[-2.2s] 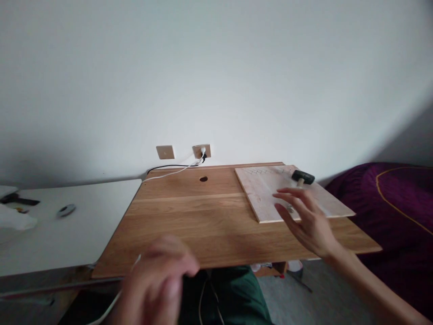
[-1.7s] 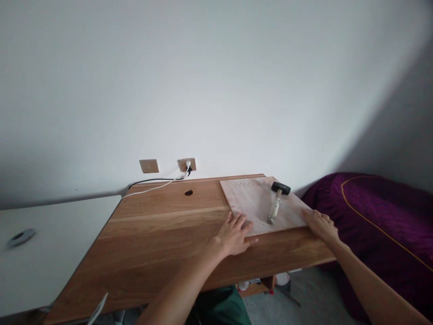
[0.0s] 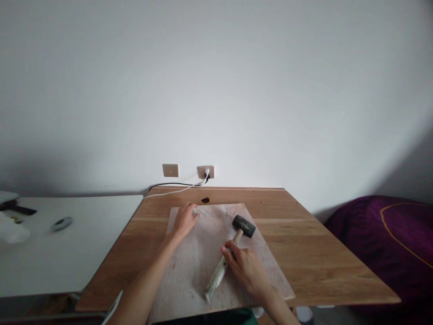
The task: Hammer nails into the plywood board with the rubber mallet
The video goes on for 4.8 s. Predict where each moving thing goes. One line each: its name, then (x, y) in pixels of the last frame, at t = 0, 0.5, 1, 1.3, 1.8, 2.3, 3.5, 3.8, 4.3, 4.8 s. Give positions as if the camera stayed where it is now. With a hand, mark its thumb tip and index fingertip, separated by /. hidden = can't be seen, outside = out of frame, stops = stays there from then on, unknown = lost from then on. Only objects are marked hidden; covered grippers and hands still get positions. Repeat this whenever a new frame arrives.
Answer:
rubber mallet: (231, 250) (235, 252) (244, 252) stops
left hand: (194, 213)/(198, 208) (192, 215)/(194, 212) (186, 217)/(191, 214) (187, 215)/(191, 215) (194, 217)/(189, 221) (192, 216)/(197, 212) (195, 214)/(196, 216) (202, 211)/(195, 216) (204, 215)/(200, 218) (199, 214)/(202, 213)
right hand: (223, 248)/(224, 254) (230, 251)/(227, 256) (238, 248)/(237, 250) (235, 217)/(235, 215) (233, 210)/(232, 210) (230, 211)/(223, 208) (218, 212)/(219, 214) stops

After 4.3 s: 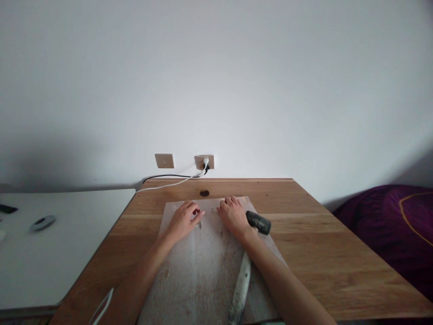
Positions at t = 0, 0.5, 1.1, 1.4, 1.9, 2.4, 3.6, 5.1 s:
left hand: (202, 212)/(198, 215) (196, 210)/(200, 209) (197, 210)/(200, 212) (198, 210)/(198, 213) (200, 210)/(196, 212) (198, 211)/(198, 212) (204, 214)/(206, 211) (205, 210)/(204, 212)
right hand: (218, 207)/(221, 208) (220, 207)/(218, 209) (210, 212)/(208, 211) (213, 208)/(214, 209) (212, 209)/(212, 210) (214, 210)/(210, 210) (212, 216)/(206, 218) (224, 208)/(220, 208)

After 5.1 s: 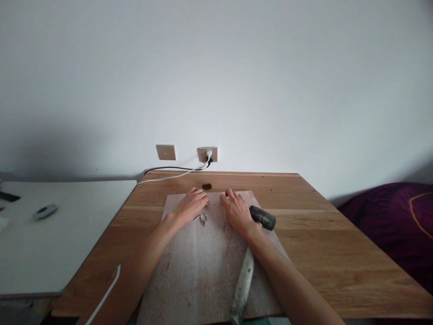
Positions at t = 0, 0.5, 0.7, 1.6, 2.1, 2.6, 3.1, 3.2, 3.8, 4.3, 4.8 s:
plywood board: (212, 246) (212, 246) (212, 246) (212, 246) (212, 246) (212, 246) (214, 243) (213, 243) (190, 240) (158, 233) (143, 231)
left hand: (207, 203)/(206, 205) (207, 203)/(208, 206) (207, 203)/(206, 206) (211, 202)/(205, 205) (209, 213)/(205, 214) (184, 244)/(195, 238) (187, 303)/(190, 266) (187, 301)/(190, 266) (154, 280)/(158, 263) (116, 259)/(121, 249) (104, 230)/(100, 225)
right hand: (227, 201)/(223, 202) (230, 202)/(227, 199) (232, 202)/(226, 199) (230, 203)/(224, 200) (225, 204)/(217, 199) (214, 203)/(210, 204) (258, 262)/(252, 245) (263, 268)/(258, 244) (224, 266)/(222, 242) (175, 260)/(181, 238) (159, 261)/(163, 236)

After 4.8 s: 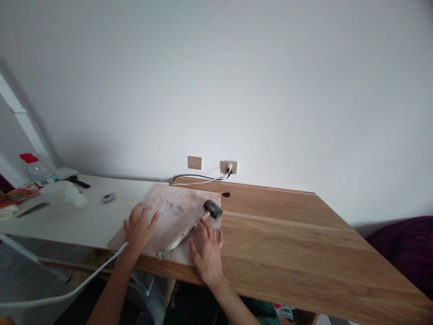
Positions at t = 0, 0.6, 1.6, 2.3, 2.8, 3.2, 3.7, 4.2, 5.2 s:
plywood board: (177, 220) (178, 221) (234, 244) (248, 248) (248, 248) (248, 248) (248, 248) (249, 250) (229, 233)
rubber mallet: (193, 227) (193, 227) (193, 227) (288, 256) (296, 256) (291, 257) (295, 257) (318, 263) (309, 274)
left hand: (154, 213)/(150, 210) (147, 212)/(141, 210) (196, 237)/(193, 237) (222, 235)/(228, 234) (227, 235)/(233, 234) (230, 243)/(234, 233) (242, 293)/(247, 261) (239, 290)/(249, 263) (250, 250)/(253, 250)
right hand: (193, 241)/(195, 224) (197, 244)/(196, 226) (278, 267)/(271, 252) (286, 259)/(281, 249) (290, 257)/(286, 249) (287, 259)/(284, 249) (291, 259)/(290, 246) (314, 267)/(305, 252) (297, 272)/(294, 272)

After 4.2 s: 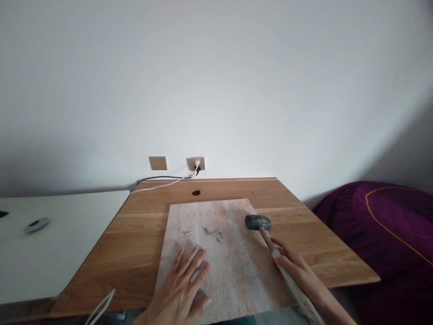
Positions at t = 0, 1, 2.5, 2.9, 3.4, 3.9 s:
plywood board: (217, 251) (197, 236) stops
rubber mallet: (274, 252) (268, 265) (249, 204) (248, 206) (242, 209) (241, 210)
left hand: (205, 301)/(214, 268) (216, 252)/(219, 251) (221, 207)/(226, 207) (224, 201)/(228, 199) stops
right hand: (273, 254)/(267, 239) (259, 263)/(258, 262) (238, 198)/(239, 195) (242, 203)/(238, 197) (238, 208)/(236, 200) (238, 210)/(237, 206)

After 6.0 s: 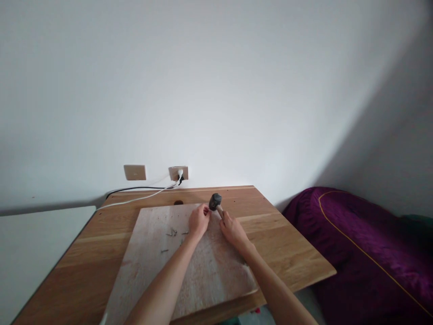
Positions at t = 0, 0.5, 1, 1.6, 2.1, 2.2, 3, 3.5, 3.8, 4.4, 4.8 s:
rubber mallet: (225, 220) (226, 220) (226, 222) (231, 225) (233, 224) (234, 224) (234, 223) (233, 217) (229, 222) (225, 224) (228, 230)
left hand: (209, 211)/(210, 210) (208, 211)/(211, 211) (209, 215)/(206, 205) (208, 211)/(210, 212) (211, 213)/(208, 210) (210, 211)/(209, 212) (209, 212)/(209, 212) (208, 212)/(208, 211) (206, 213)/(206, 205) stops
right hand: (223, 220)/(222, 218) (223, 220)/(221, 216) (224, 222)/(220, 216) (227, 222)/(224, 217) (226, 219)/(223, 217) (228, 219)/(225, 219) (227, 215)/(228, 213) (221, 207)/(224, 212) (218, 214)/(218, 214) (214, 215)/(215, 216) (219, 219)/(219, 221)

